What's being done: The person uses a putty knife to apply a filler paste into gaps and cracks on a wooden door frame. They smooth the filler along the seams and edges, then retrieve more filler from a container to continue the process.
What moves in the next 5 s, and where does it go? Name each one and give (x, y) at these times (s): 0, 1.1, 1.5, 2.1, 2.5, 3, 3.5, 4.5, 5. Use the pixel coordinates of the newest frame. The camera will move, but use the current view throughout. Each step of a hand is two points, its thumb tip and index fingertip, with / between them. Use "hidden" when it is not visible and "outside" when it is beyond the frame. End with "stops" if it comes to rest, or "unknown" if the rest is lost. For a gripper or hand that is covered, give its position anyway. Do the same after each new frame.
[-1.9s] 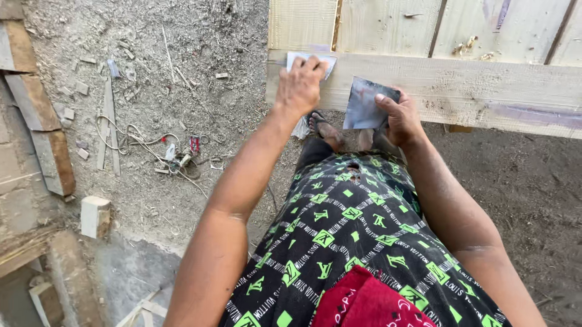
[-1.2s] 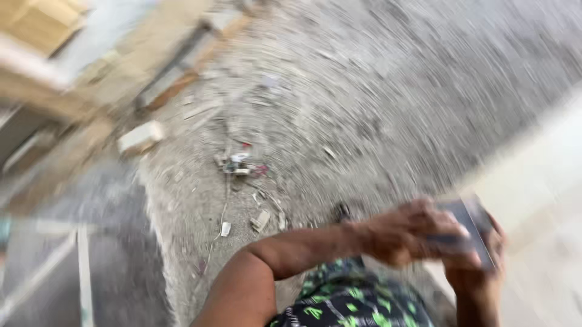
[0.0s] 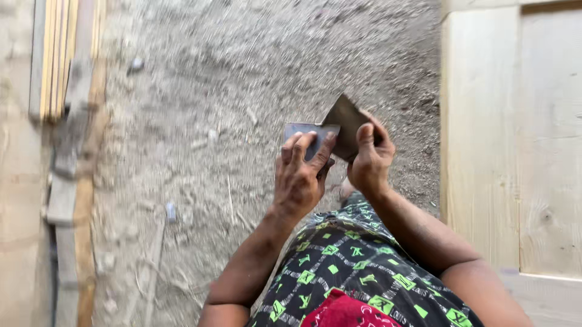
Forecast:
dark square metal scraper: (310, 140) outside outside outside outside outside outside outside outside
blue-grey square metal scraper: (346, 124) outside outside outside outside outside outside outside outside
left hand: (328, 165)/(333, 137) outside outside outside outside outside outside outside outside
right hand: (366, 131)/(359, 117) outside outside outside outside outside outside outside outside

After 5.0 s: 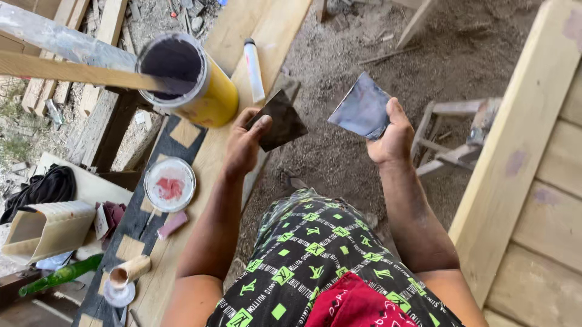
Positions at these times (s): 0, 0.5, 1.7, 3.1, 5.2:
dark square metal scraper: (280, 121) (270, 49) outside (274, 18) (212, 146)
blue-grey square metal scraper: (362, 107) (313, 26) (301, 11) outside (295, 1)
long wooden stirring stick: (91, 74) (91, 74) (91, 74) (91, 74) (143, 87)
left hand: (274, 124)/(275, 119) (271, 61)/(275, 50) (300, 1)/outside (283, 22)/(278, 25) (68, 111)/(46, 115)
right hand: (395, 99)/(379, 92) (332, 11)/(328, 10) (306, 9)/(309, 28) outside outside

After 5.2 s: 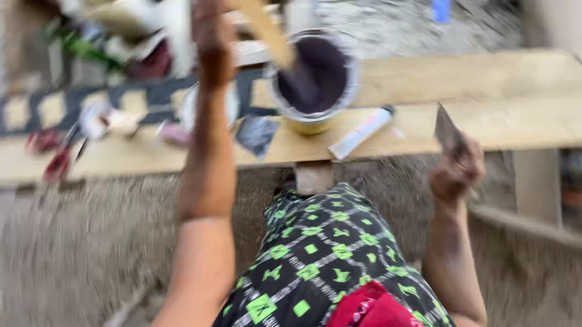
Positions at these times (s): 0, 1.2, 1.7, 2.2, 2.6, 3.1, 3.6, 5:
blue-grey square metal scraper: (449, 132) (425, 120) stops
white hardener tube: (360, 134) (360, 134) (360, 134) (314, 153) (324, 199) (291, 249) (251, 229) (342, 252)
black tube cap: (388, 111) (388, 111) (388, 111) (339, 132) (341, 199) hidden hidden (323, 197)
long wooden stirring stick: (273, 41) hidden (284, 66) stops
left hand: outside (357, 230)/(351, 213) (327, 167)/(324, 151) (302, 166)/(301, 153) (331, 210)/(319, 189) (315, 220)/(295, 212) (240, 230)/(235, 222) (331, 250)/(333, 252)
right hand: (453, 139)/(452, 132) (380, 220)/(364, 203) (392, 203)/(396, 195) (378, 212)/(371, 205) (333, 219)/(323, 200) (354, 179)/(344, 165) (359, 198)/(357, 193) (321, 202)/(314, 198)

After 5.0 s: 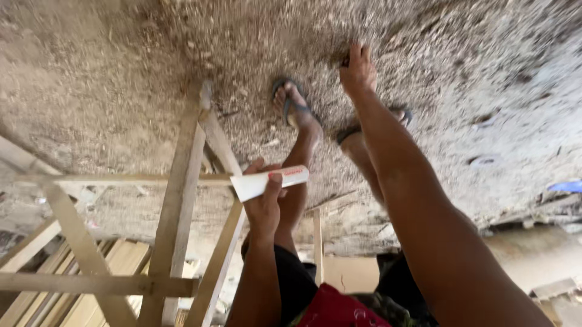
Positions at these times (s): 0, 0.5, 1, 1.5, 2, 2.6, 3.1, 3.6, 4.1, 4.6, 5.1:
white hardener tube: (270, 182) outside hidden hidden hidden hidden hidden hidden hidden hidden hidden
black tube cap: (346, 61) (389, 218) hidden hidden hidden hidden hidden hidden hidden hidden hidden
left hand: (274, 174)/(262, 158) (276, 308)/(262, 250) unknown
right hand: (343, 68)/(353, 47) (377, 215)/(391, 194) unknown

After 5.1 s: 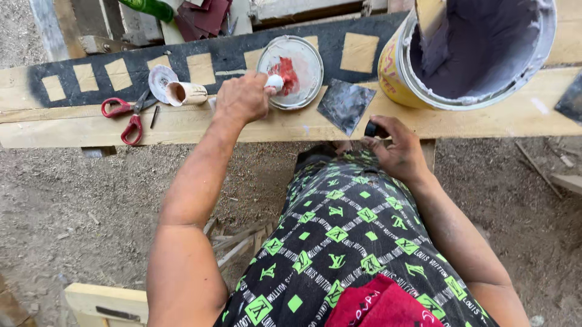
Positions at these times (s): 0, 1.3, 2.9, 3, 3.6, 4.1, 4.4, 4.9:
dark square metal scraper: (346, 105) (346, 105) (346, 105) (346, 105) (346, 105) (346, 105) (346, 105) (331, 118)
blue-grey square metal scraper: (572, 98) (572, 98) (572, 98) (572, 98) (572, 98) (572, 98) (572, 98) outside
white hardener tube: (259, 88) (274, 110) outside outside outside hidden hidden hidden
black tube cap: (375, 130) (404, 141) outside outside hidden hidden hidden hidden
left hand: (274, 89)/(266, 81) (283, 117)/(273, 99) outside outside outside outside (397, 156)/(395, 155) (343, 129)/(321, 137)
right hand: (366, 140)/(373, 118) (397, 159)/(400, 131) outside outside outside outside (541, 151)/(578, 101) outside

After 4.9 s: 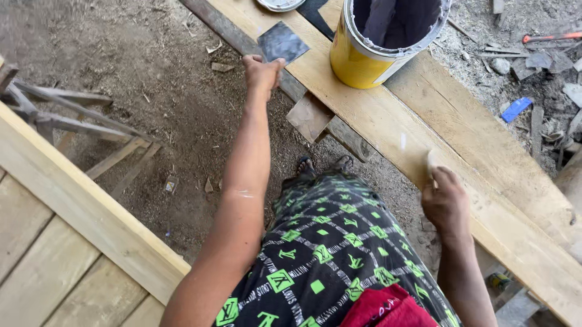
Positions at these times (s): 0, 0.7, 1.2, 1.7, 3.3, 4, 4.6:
dark square metal scraper: (283, 45) (224, 32) (203, 58) (207, 50) (305, 59) (305, 59) hidden
blue-grey square metal scraper: (431, 169) (327, 115) (248, 96) (255, 84) (350, 128) (312, 108) hidden
left hand: (284, 63)/(264, 59) (225, 66)/(211, 23) (171, 35)/(205, 52) (188, 10)/(190, 39) (287, 12)/outside unknown
right hand: (428, 183)/(434, 170) (339, 114)/(336, 98) (251, 86)/(250, 70) (255, 76)/(264, 62) (363, 135)/(367, 120) (332, 104)/(334, 95) (314, 93)/(323, 85)

